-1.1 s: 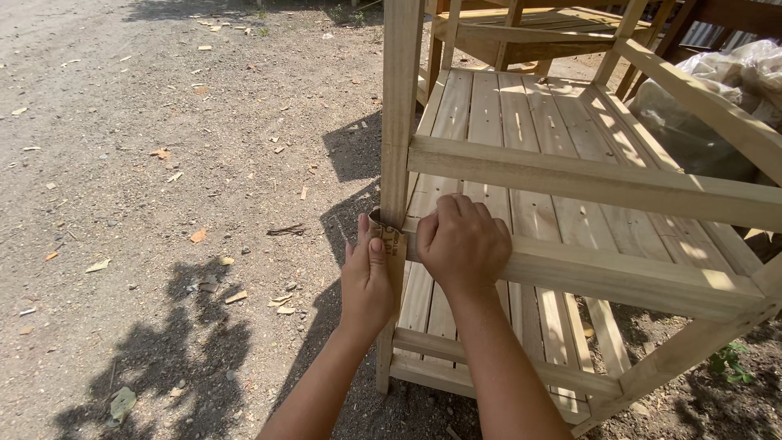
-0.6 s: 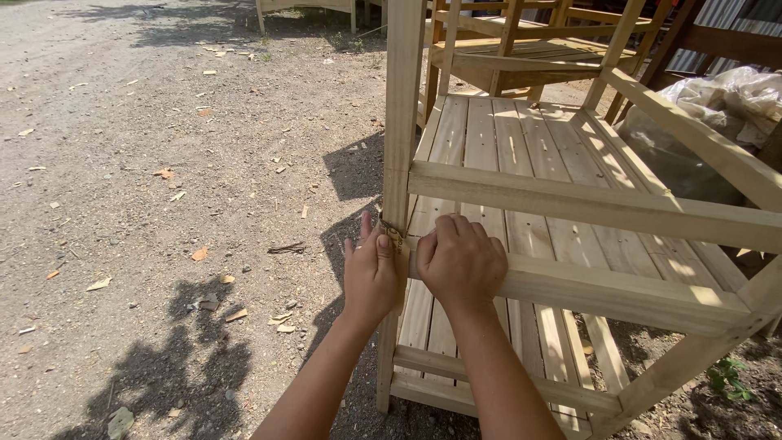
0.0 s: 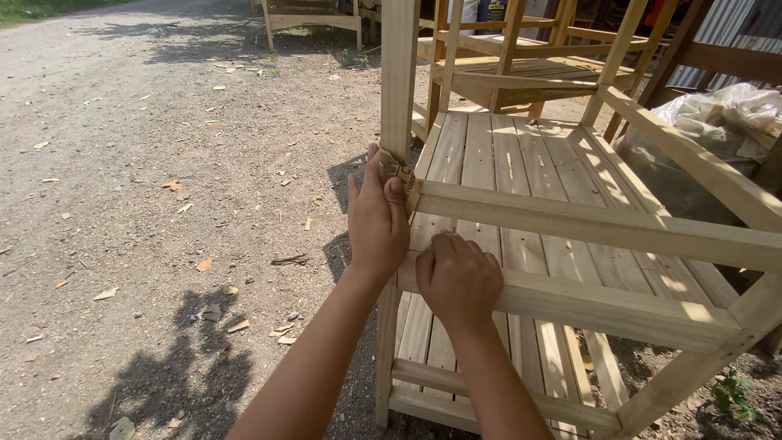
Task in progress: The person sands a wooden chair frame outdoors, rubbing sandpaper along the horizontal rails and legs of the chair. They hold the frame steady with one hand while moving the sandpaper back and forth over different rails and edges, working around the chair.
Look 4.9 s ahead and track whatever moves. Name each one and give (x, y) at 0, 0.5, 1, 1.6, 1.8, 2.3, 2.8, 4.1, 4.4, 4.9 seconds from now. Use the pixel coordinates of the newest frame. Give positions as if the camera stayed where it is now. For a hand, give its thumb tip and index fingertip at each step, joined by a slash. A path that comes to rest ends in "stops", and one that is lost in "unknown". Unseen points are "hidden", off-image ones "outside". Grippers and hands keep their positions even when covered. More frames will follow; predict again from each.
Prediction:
folded brown sandpaper: (397, 174) (395, 200) (395, 230) (397, 213) (393, 302) (395, 282) (395, 241) (394, 246) (396, 233) (397, 222)
left hand: (389, 198)/(384, 172) (386, 221)/(384, 194) (387, 242)/(384, 216) (387, 235)/(387, 213) (390, 292)/(385, 266) (390, 280)/(385, 253) (387, 252)/(395, 238) (396, 242)/(385, 210) (398, 240)/(379, 204) (397, 236)/(374, 199)
right hand: (435, 245)/(438, 245) (461, 252)/(463, 245) (464, 250)/(464, 244) (465, 251)/(466, 244) (465, 251)/(466, 243) (464, 248)/(466, 242) (466, 246)/(466, 240) (463, 251)/(463, 243) stops

